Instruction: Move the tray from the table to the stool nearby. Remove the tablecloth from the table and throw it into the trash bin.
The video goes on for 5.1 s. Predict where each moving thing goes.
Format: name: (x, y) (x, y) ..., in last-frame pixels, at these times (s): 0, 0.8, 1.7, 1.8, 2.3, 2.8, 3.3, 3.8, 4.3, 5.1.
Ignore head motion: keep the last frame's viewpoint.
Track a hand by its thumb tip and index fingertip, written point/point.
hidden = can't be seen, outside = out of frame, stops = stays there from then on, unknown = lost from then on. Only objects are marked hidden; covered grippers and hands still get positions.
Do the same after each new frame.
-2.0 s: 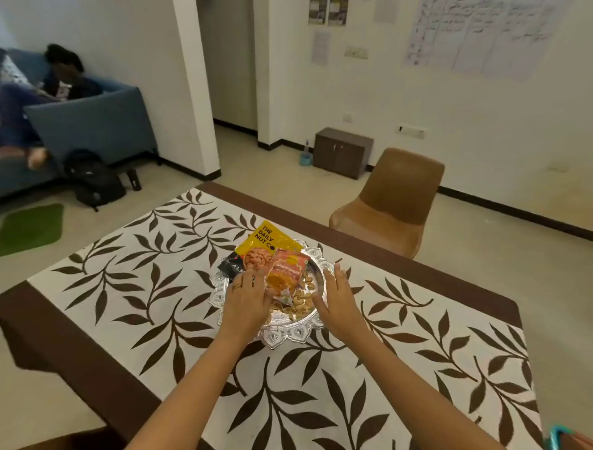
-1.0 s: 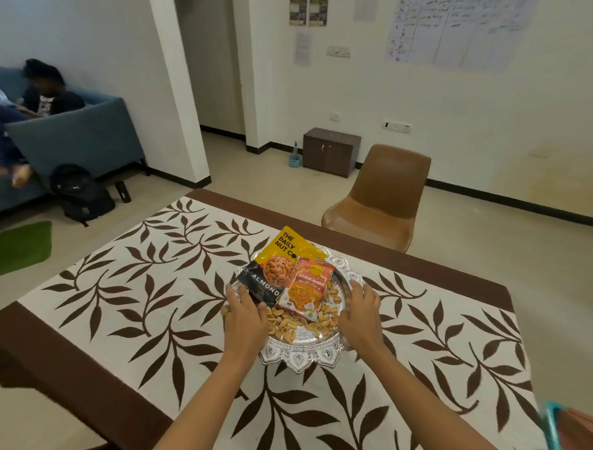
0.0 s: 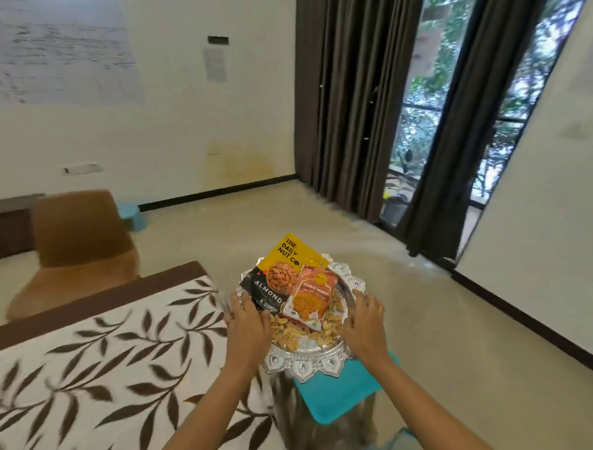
silver tray with snack packets: (302, 312) (343, 346) (337, 364) (337, 364) (338, 362) (338, 350) stops
white and brown leaf-print tablecloth: (120, 376) (120, 376) (120, 376) (120, 376) (120, 376) (120, 376) (120, 376) outside outside outside
left hand: (265, 308)/(243, 291) (324, 330)/(307, 318) (320, 348)/(301, 336) (321, 347)/(301, 336) (292, 329)/(277, 320) (199, 345)/(174, 343) (136, 410)/(99, 420) outside outside outside
right hand: (351, 319)/(356, 292) (379, 348)/(379, 331) (369, 360)/(371, 344) (369, 361)/(371, 344) (333, 315)/(333, 304) (274, 316)/(274, 304) (219, 349)/(219, 327) (171, 419)/(197, 371) (135, 443)/(160, 398) outside/(109, 421)

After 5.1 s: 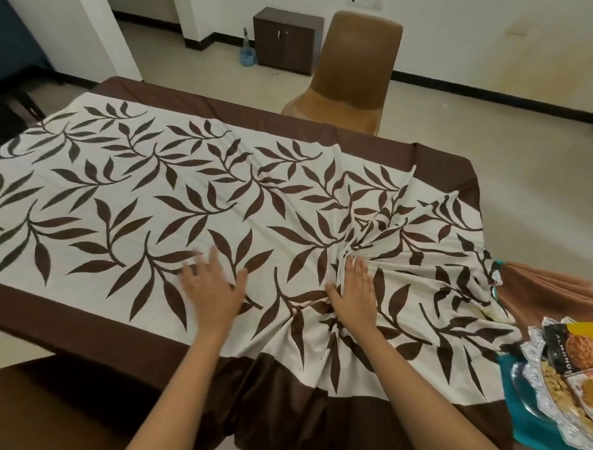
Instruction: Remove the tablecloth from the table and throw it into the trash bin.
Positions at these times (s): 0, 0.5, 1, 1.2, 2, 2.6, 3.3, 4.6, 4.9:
white and brown leaf-print tablecloth: (259, 241) (270, 237) (282, 244) (283, 246) (289, 246) (298, 246) (301, 248) (306, 263) (316, 264)
left hand: (241, 274)/(208, 261) (283, 269)/(270, 243) (287, 275)/(290, 265) (202, 262)/(149, 258) (288, 279)/(292, 270) (318, 296)/(315, 269) (302, 258)/(278, 230) (263, 270)/(276, 243) (285, 293)/(315, 285)
right hand: (328, 279)/(353, 255) (329, 271)/(350, 253) (324, 273)/(352, 247) (327, 273)/(352, 247) (307, 267)/(333, 242) (304, 259)/(326, 241) (300, 298)/(280, 281) (358, 286)/(384, 286) (357, 234)/(399, 247)

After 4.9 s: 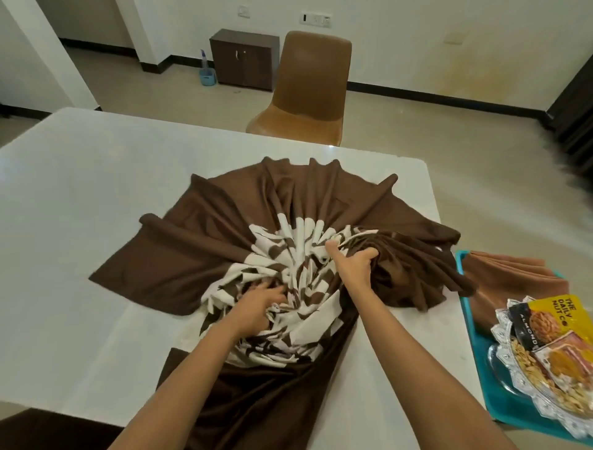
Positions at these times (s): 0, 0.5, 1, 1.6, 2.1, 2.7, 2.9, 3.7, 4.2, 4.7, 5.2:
white and brown leaf-print tablecloth: (292, 276) (288, 295) (284, 296) (298, 271) (305, 272) (300, 285) (292, 288) (304, 292) (298, 306) (307, 309) (377, 327)
left hand: (263, 310)/(292, 298) (254, 319)/(250, 285) (284, 309)/(234, 350) (288, 271)/(279, 236) (288, 277)/(314, 260) (288, 267)/(249, 243) (284, 288)/(215, 302) (287, 294)/(306, 275) (282, 276)/(221, 258) (315, 271)/(285, 280) (419, 329)/(390, 297)
right hand: (326, 242)/(368, 250) (303, 272)/(344, 240) (305, 273)/(343, 242) (309, 284)/(327, 251) (324, 239)/(353, 244) (321, 261)/(353, 229) (324, 263)/(352, 232) (318, 247)/(346, 235) (327, 270)/(326, 267) (335, 290)/(332, 276) (432, 332)/(438, 305)

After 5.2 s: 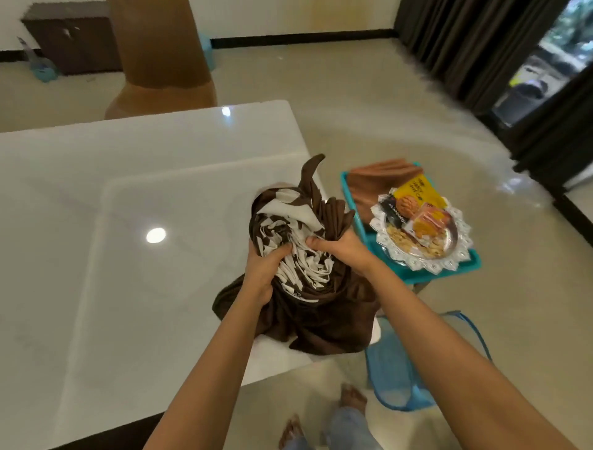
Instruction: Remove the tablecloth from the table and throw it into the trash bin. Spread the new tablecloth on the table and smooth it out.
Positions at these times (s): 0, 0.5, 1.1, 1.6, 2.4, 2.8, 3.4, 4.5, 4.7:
silver tray with snack packets: (422, 230) (422, 230) (422, 230) (422, 230) (422, 230) (434, 240) (431, 229) stops
white and brown leaf-print tablecloth: (298, 264) (436, 301) (434, 350) (420, 369) (420, 369) (420, 369) hidden hidden hidden
plain orange-brown tablecloth: (375, 182) (375, 182) (375, 182) (375, 182) (375, 182) (375, 182) (390, 186) (428, 106) (429, 41)
left hand: (296, 247)/(274, 231) (491, 328)/(459, 291) (471, 385)/(456, 357) (464, 382)/(444, 346) (430, 264)/(423, 247) (408, 211)/(401, 201) (377, 189)/(369, 180) (372, 158)/(352, 134) (358, 142)/(325, 106)
right hand: (306, 245)/(310, 222) (505, 340)/(514, 315) (500, 386)/(519, 356) (488, 382)/(497, 361) (440, 264)/(448, 245) (415, 211)/(418, 200) (389, 185)/(386, 164) (442, 68)/(432, 60) outside

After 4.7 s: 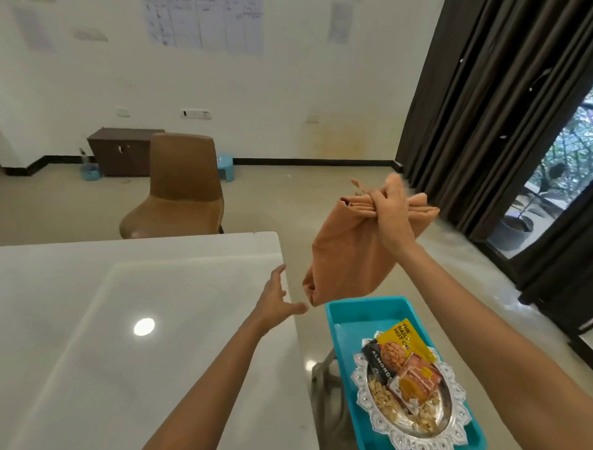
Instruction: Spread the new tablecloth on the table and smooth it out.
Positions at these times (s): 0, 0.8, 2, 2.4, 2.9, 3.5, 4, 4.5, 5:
plain orange-brown tablecloth: (357, 243) (158, 385) (188, 365) (135, 372) (88, 385) (57, 383) (34, 367) (57, 378) (19, 387)
left hand: (309, 304)/(283, 263) outside/(101, 404) (124, 388)/(97, 376) (87, 391)/(53, 359) (140, 329)/(157, 303) outside/(1, 370) outside (52, 409)/(34, 384) (32, 416)/(2, 388)
right hand: (361, 192)/(354, 199) (110, 426)/(133, 380) (257, 349)/(287, 335) (232, 330)/(238, 325) (137, 321)/(135, 311) (171, 317)/(169, 325) (139, 270)/(152, 257) (134, 346)/(203, 330) (109, 349)/(149, 333)

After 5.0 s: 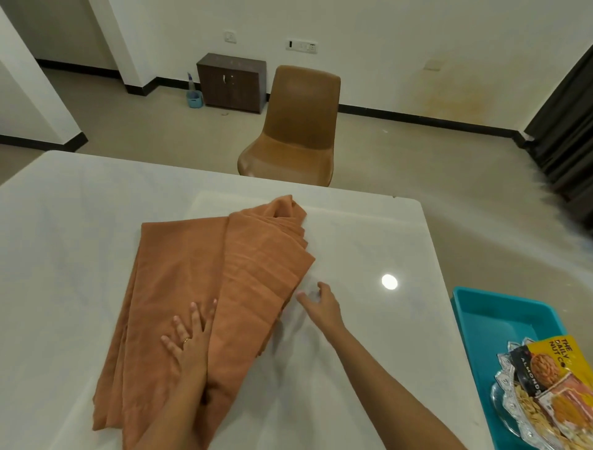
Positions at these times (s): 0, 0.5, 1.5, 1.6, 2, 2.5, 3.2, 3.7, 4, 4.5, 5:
plain orange-brown tablecloth: (213, 302) (206, 303) (242, 323) (243, 322) (220, 315) (227, 314) (258, 326) (260, 313) (257, 282) (250, 287) (249, 287)
left hand: (226, 329)/(206, 300) (233, 335)/(209, 306) (256, 331)/(220, 306) (252, 329)/(216, 301) (212, 307)/(199, 278) (198, 306)/(176, 287) (228, 333)/(201, 310) (230, 303)/(204, 286) (230, 314)/(222, 280) (223, 353)/(233, 334) (223, 288)/(225, 303)
right hand: (293, 291)/(316, 282) (274, 246)/(304, 258) (359, 295)/(388, 292) (349, 298)/(368, 293) (323, 303)/(331, 291) (411, 303)/(430, 289) (364, 350)/(390, 334) (355, 310)/(378, 308) (350, 302)/(372, 277) (369, 355)/(356, 334) (389, 285)/(381, 287)

